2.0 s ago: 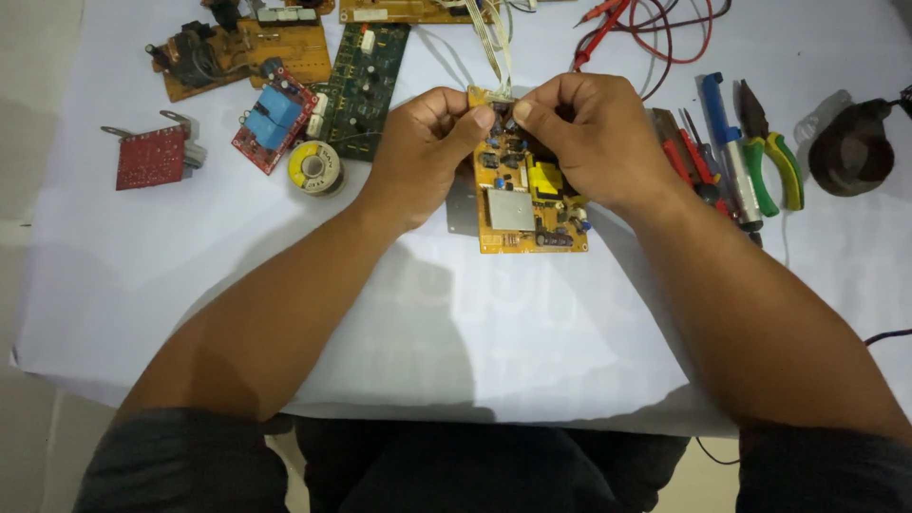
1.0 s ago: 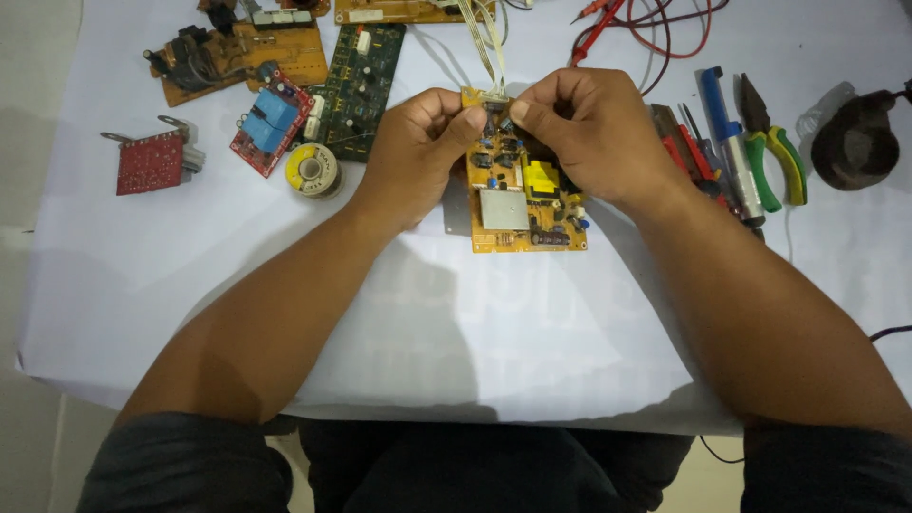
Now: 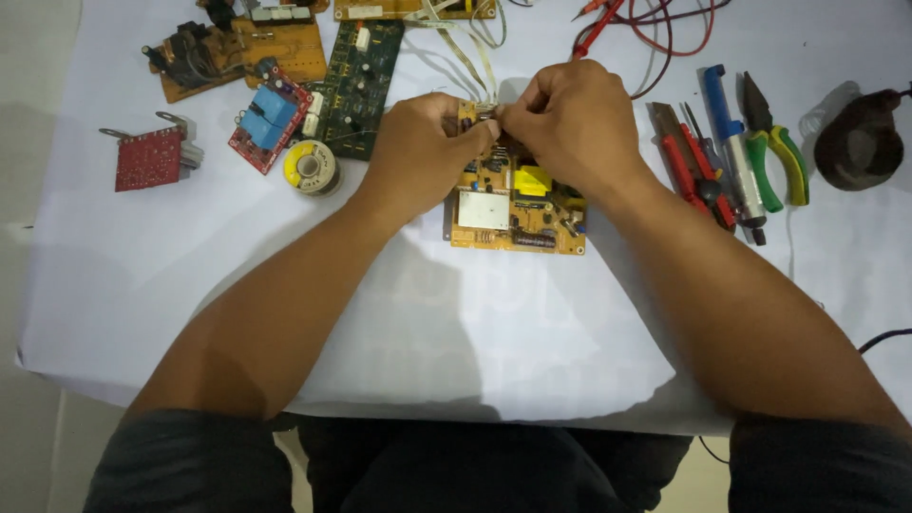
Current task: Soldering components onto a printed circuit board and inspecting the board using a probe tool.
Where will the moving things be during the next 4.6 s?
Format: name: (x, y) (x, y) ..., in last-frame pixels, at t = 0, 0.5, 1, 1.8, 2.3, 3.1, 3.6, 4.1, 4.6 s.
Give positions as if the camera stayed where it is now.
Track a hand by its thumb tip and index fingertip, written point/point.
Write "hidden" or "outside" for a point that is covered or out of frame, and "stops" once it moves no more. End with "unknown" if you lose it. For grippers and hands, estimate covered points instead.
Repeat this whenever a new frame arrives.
left hand: (494, 127)/(446, 149) (492, 132)/(479, 113) (464, 124)/(474, 110) (464, 146)/(471, 118) (464, 153)/(473, 125) (467, 151)/(476, 124) (468, 153)/(477, 124) (467, 154)/(476, 122) (322, 205)/(328, 152)
right hand: (506, 113)/(522, 133) (505, 109)/(514, 133) (546, 89)/(525, 108) (581, 181)/(577, 134) (778, 117)/(750, 122) unknown

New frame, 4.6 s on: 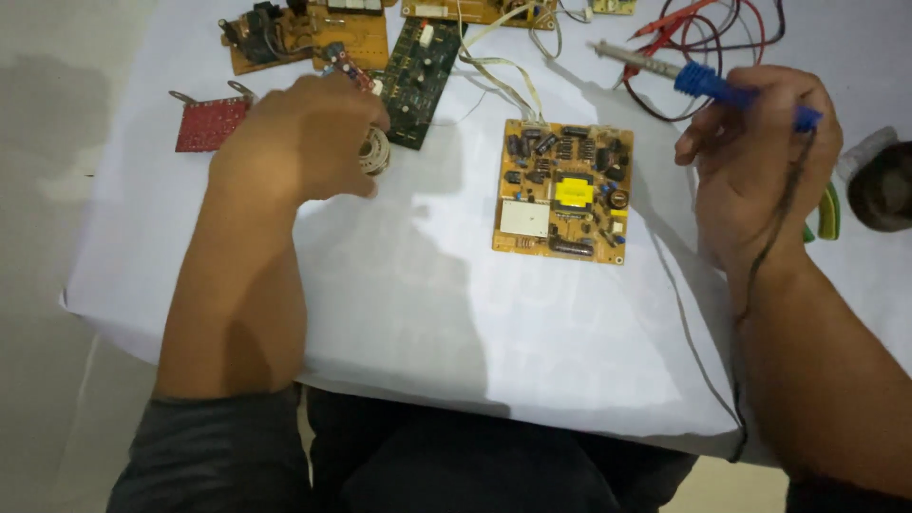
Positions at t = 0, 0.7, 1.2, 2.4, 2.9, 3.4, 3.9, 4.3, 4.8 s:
blue-handled soldering iron: (705, 84) (732, 127) (698, 140) (644, 176) (642, 178) (637, 178) (637, 179) (636, 179) (661, 175)
solder spool with yellow label: (369, 151) (397, 152) stops
thin strand of solder wire: hidden hidden (492, 131) (522, 150) (528, 149) (531, 151) (532, 151) (533, 152) hidden
left hand: (367, 182)/(378, 133) (445, 108)/(451, 119) (478, 131)/(477, 137) (500, 144)/(504, 153) (498, 137)/(495, 159) (492, 145)/(492, 167) (495, 140)/(495, 165) (500, 144)/(498, 164) (503, 136)/(498, 160)
right hand: (779, 92)/(740, 84) (846, 101)/(745, 116) (770, 112)/(706, 139) (635, 175)/(643, 172) (629, 177)/(636, 173) (624, 179)/(634, 177) (623, 179)/(632, 176) (623, 180)/(633, 177) (646, 169)/(656, 171)

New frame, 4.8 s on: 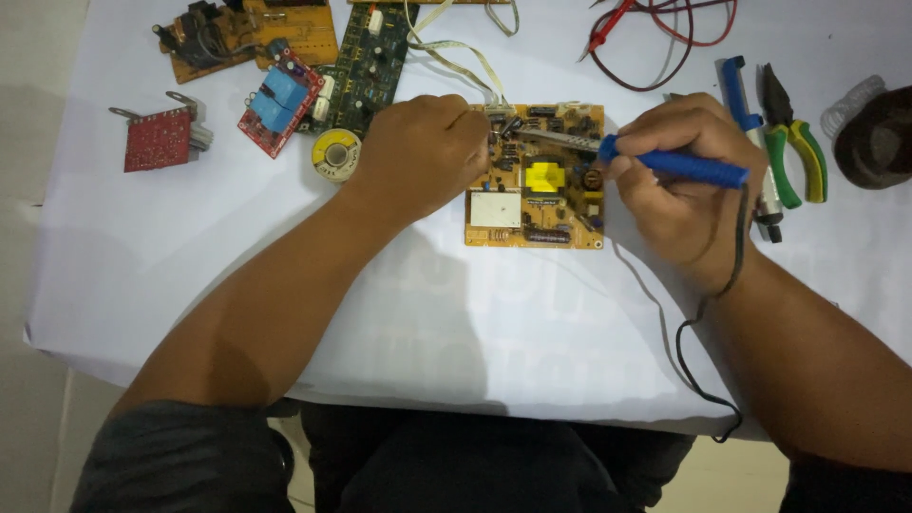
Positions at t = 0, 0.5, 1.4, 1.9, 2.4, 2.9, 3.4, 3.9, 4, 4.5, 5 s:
blue-handled soldering iron: (627, 152) (616, 154) (608, 156) (608, 157) (605, 158) (604, 158) (603, 159) (681, 129) (696, 118) (679, 130) (664, 146)
thin strand of solder wire: hidden hidden hidden hidden hidden hidden hidden hidden hidden (455, 129) (523, 159)
left hand: (462, 124)/(460, 150) (468, 135)/(467, 155) (466, 136)/(466, 156) (457, 139)/(457, 164) (461, 138)/(460, 164) (448, 139)/(464, 161) (454, 138)/(466, 160) (455, 117)/(437, 140) (436, 103)/(419, 123) (447, 128)/(432, 130) (497, 169)/(488, 176)
right hand: (611, 147)/(621, 148) (603, 152)/(610, 152) (595, 151)/(604, 152) (596, 153)/(603, 153) (594, 156)/(601, 154) (595, 157)/(601, 156) (595, 157)/(599, 155) (665, 117)/(685, 113) (687, 104)/(704, 104) (671, 122)/(691, 123) (602, 173)/(597, 169)

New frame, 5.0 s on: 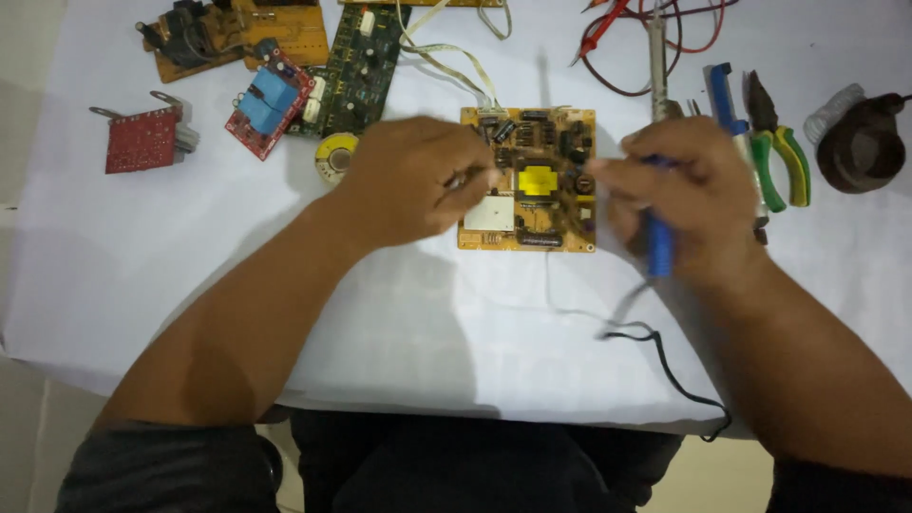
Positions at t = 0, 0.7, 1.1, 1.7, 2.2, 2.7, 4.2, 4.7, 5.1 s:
yellow and green circuit board with yellow transformer: (527, 180) (527, 180) (530, 180) (528, 180) (529, 180) (532, 169) (532, 126) stops
blue-handled soldering iron: (660, 150) (672, 135) (774, 140) (633, 178) (583, 209) (601, 192) (648, 132) (648, 155) (639, 160)
thin strand of solder wire: (520, 161) (504, 140) hidden hidden hidden hidden hidden (492, 145) (494, 149)
left hand: (494, 171)/(484, 178) (480, 159)/(469, 159) (463, 255)/(480, 192) (462, 249)/(478, 193) (471, 172)/(509, 123) (471, 237)/(491, 179) (438, 52)/(438, 31) (477, 131)/(480, 136) (474, 140)/(471, 143)
right hand: (599, 176)/(595, 172) (605, 141)/(625, 183) (776, 148)/(733, 126) (565, 263)/(589, 205) (538, 253)/(546, 230) (546, 242)/(560, 209) (754, 91)/(622, 105) (739, 106)/(617, 144) (640, 135)/(607, 160)

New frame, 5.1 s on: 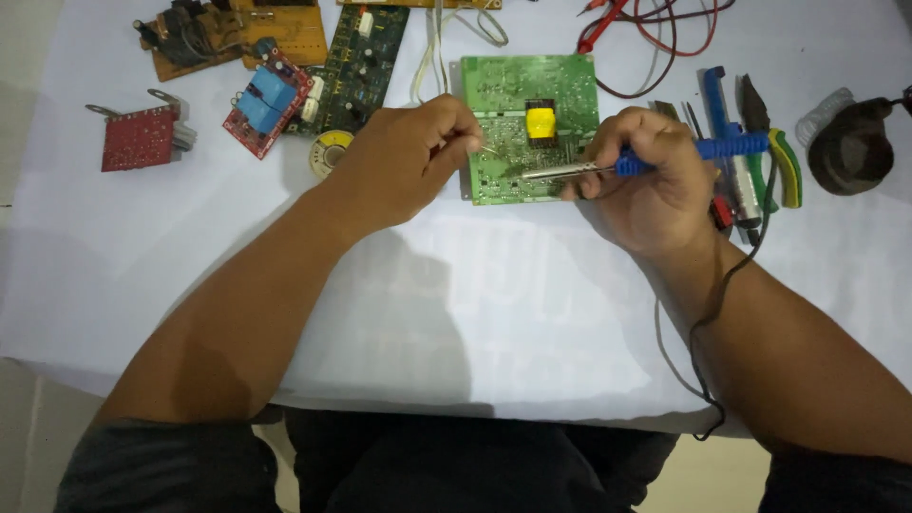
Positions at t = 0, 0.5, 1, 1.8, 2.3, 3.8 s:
left hand: (472, 142)/(468, 144) (465, 150)/(466, 147) (461, 147)/(456, 149) (458, 154)/(454, 158) (458, 154)/(452, 160) (465, 154)/(459, 153)
right hand: (636, 138)/(604, 162) (628, 146)/(615, 158) (639, 136)/(623, 139) (604, 152)/(613, 162) (602, 153)/(613, 158) (612, 146)/(626, 159)

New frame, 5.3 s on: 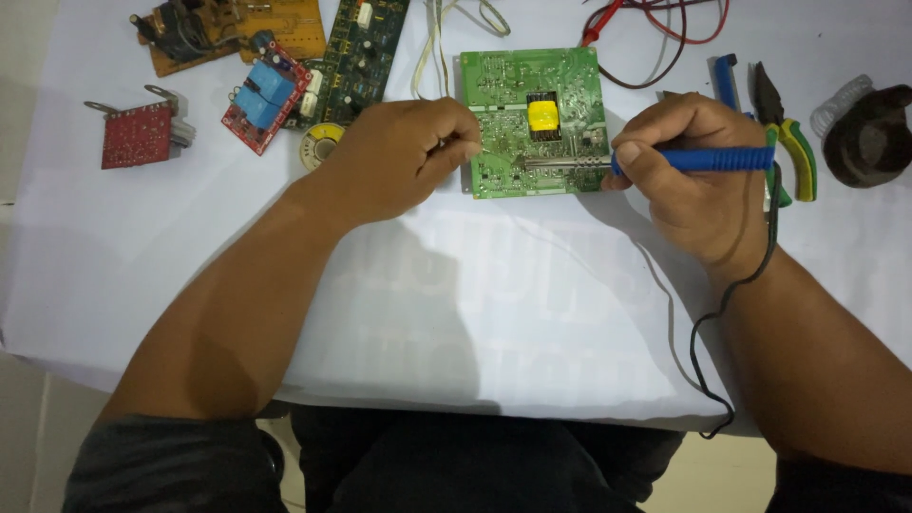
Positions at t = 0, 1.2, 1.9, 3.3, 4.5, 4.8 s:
thin strand of solder wire: (496, 155) (497, 160) (498, 163) (491, 167) (484, 172) (485, 172)
left hand: (468, 146)/(467, 146) (473, 152)/(466, 154) (475, 150)/(466, 159) (467, 156)/(460, 160) (461, 160)/(455, 171) (462, 165)/(453, 176)
right hand: (620, 141)/(631, 151) (622, 140)/(635, 152) (621, 140)/(634, 155) (613, 152)/(624, 161) (604, 157)/(613, 161) (604, 157)/(612, 162)

